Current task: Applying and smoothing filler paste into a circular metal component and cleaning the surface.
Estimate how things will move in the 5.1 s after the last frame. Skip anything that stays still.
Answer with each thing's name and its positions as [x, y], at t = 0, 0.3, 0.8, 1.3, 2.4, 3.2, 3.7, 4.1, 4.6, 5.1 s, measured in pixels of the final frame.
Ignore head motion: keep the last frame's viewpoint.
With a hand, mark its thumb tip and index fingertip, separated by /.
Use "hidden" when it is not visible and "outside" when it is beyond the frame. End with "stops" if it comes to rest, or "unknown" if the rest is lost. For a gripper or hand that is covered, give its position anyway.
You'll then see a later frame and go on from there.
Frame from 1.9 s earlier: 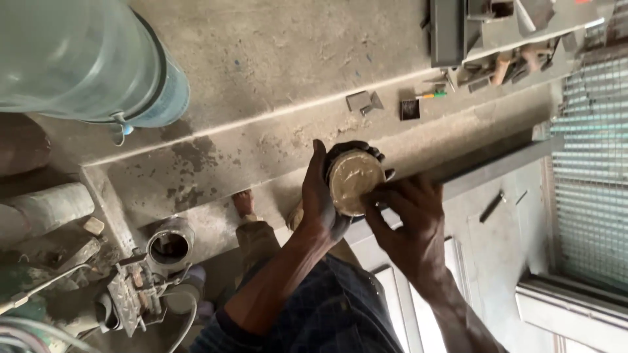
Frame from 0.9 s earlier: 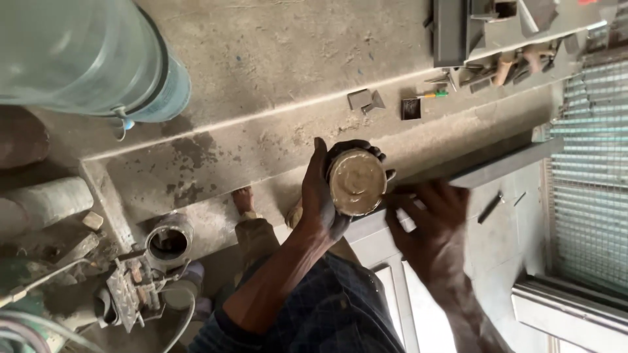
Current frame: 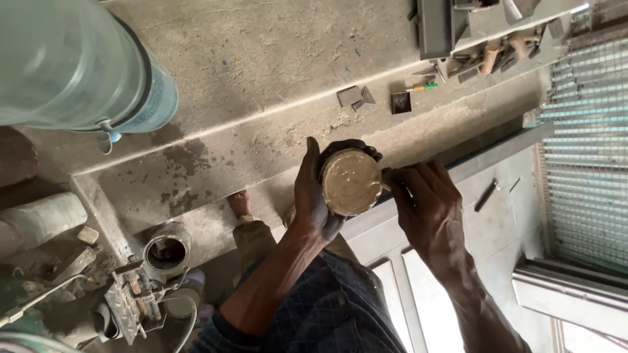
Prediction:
round metal cup filled with beige paste: [351, 181] [344, 179] [307, 135] [266, 80] [263, 87] stops
thin metal pin: [379, 182] [380, 176] [340, 174] hidden [294, 106] [295, 103] [303, 97] hidden hidden hidden
left hand: [305, 141]/[354, 147] [301, 143]/[350, 148] [272, 144]/[305, 139] [288, 256]/[293, 255] [293, 255]/[295, 254] [291, 250]/[295, 250] [290, 248]/[293, 247] [280, 260]/[282, 258] [286, 278]/[293, 274] [293, 276]/[304, 268]
right hand: [390, 182]/[391, 177] [390, 191]/[397, 168] [325, 194]/[322, 139] [277, 112]/[282, 80] [297, 106]/[298, 106] [300, 101]/[300, 101] [309, 97]/[309, 95] [307, 108]/[302, 110] [289, 173]/[290, 174] [243, 69]/[242, 69]

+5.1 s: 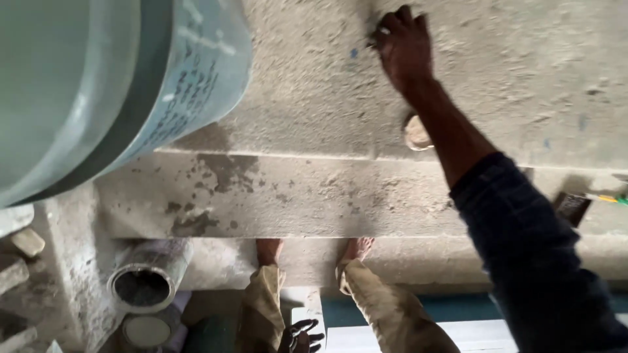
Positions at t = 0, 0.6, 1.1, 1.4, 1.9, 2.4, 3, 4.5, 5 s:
left hand: [298, 323]/[314, 314] [25, 305]/[42, 272] [55, 250]/[116, 246] [25, 280]/[129, 211] [35, 275]/[138, 231] [31, 265]/[148, 236] [34, 322]/[106, 312] [318, 272]/[311, 265] [364, 257]/[357, 255]
right hand: [375, 41]/[374, 40] [216, 184]/[215, 175] [203, 172]/[203, 160] [196, 163]/[203, 159] [187, 162]/[192, 145] [177, 155]/[180, 145] [211, 175]/[213, 171] [462, 137]/[465, 135] [420, 181]/[411, 174]

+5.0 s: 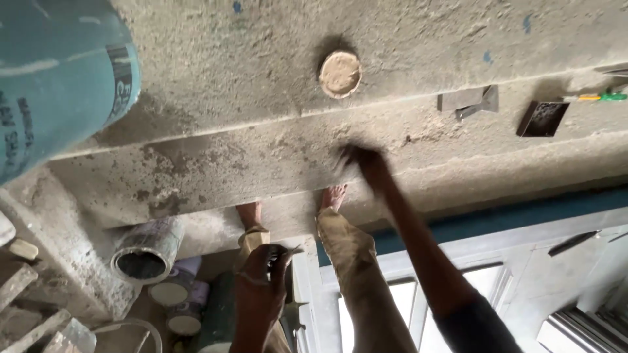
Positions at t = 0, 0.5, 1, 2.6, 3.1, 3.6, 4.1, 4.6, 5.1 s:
thin metal pin: [292, 251] [324, 156] [354, 65] hidden hidden hidden hidden hidden hidden
left hand: [286, 254]/[281, 253] [312, 246]/[307, 243] [249, 312]/[239, 303] outside outside outside outside outside outside
right hand: [352, 153]/[343, 147] [332, 233]/[327, 226] [362, 56]/[366, 54] unknown

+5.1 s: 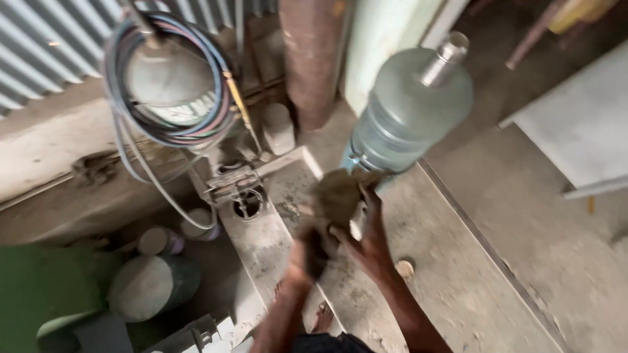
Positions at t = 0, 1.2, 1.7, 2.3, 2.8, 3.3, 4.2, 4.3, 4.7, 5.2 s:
round metal cup filled with beige paste: [404, 269] [404, 269] [404, 269] [433, 284] [428, 282] [462, 268] [441, 294] [438, 285] [423, 269] [418, 292]
brown cloth rag: [337, 198] [390, 268] [438, 288] [444, 236] [451, 246] [467, 242] [444, 307] [447, 305] [468, 314] outside
thin metal pin: hidden hidden hidden hidden hidden [502, 260] [488, 287] [486, 291] [473, 275] [470, 292]
thin dark metal pin: hidden hidden hidden hidden hidden [493, 265] [483, 313] [480, 308] [470, 290] [444, 304]
left hand: [317, 211]/[337, 213] [354, 247]/[350, 238] [394, 267]/[394, 290] [373, 250]/[382, 262] [450, 245]/[461, 241] [446, 250]/[468, 239] [455, 290]/[459, 296] [453, 284]/[455, 292] [439, 272]/[430, 269] [444, 280]/[440, 285]
right hand: [342, 225]/[361, 188] [382, 274]/[362, 262] [390, 311]/[413, 294] [433, 279]/[465, 267] [439, 273]/[464, 254] [468, 257]/[511, 245] [453, 315]/[491, 286] [462, 315]/[520, 301] [466, 314]/[480, 310] outside/[517, 337]

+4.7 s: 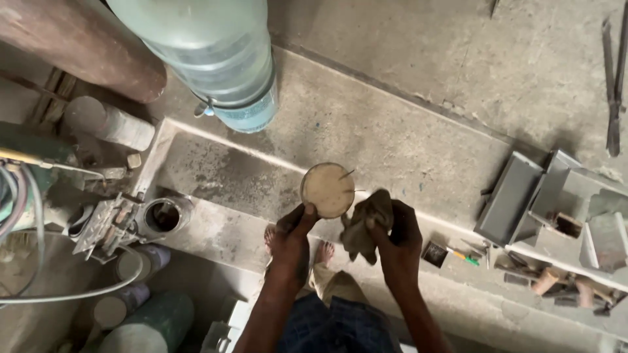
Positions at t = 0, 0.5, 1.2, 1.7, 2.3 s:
round metal cup filled with beige paste: [328, 190] [339, 222] [340, 239] [323, 214] [320, 209]
brown cloth rag: [366, 226] [441, 227] [391, 244] [391, 259] [367, 249]
thin metal pin: [346, 174] [353, 197] [365, 235] [347, 207] [344, 199]
thin dark metal pin: [355, 191] [337, 240] [339, 255] [331, 229] [335, 219]
left hand: [309, 208]/[310, 205] [311, 221]/[324, 218] [315, 241]/[330, 239] [304, 228]/[321, 225] [300, 224]/[316, 214]
right hand: [367, 222]/[379, 201] [443, 213]/[423, 199] [388, 241]/[372, 222] [385, 235]/[378, 248] [358, 245]/[352, 230]

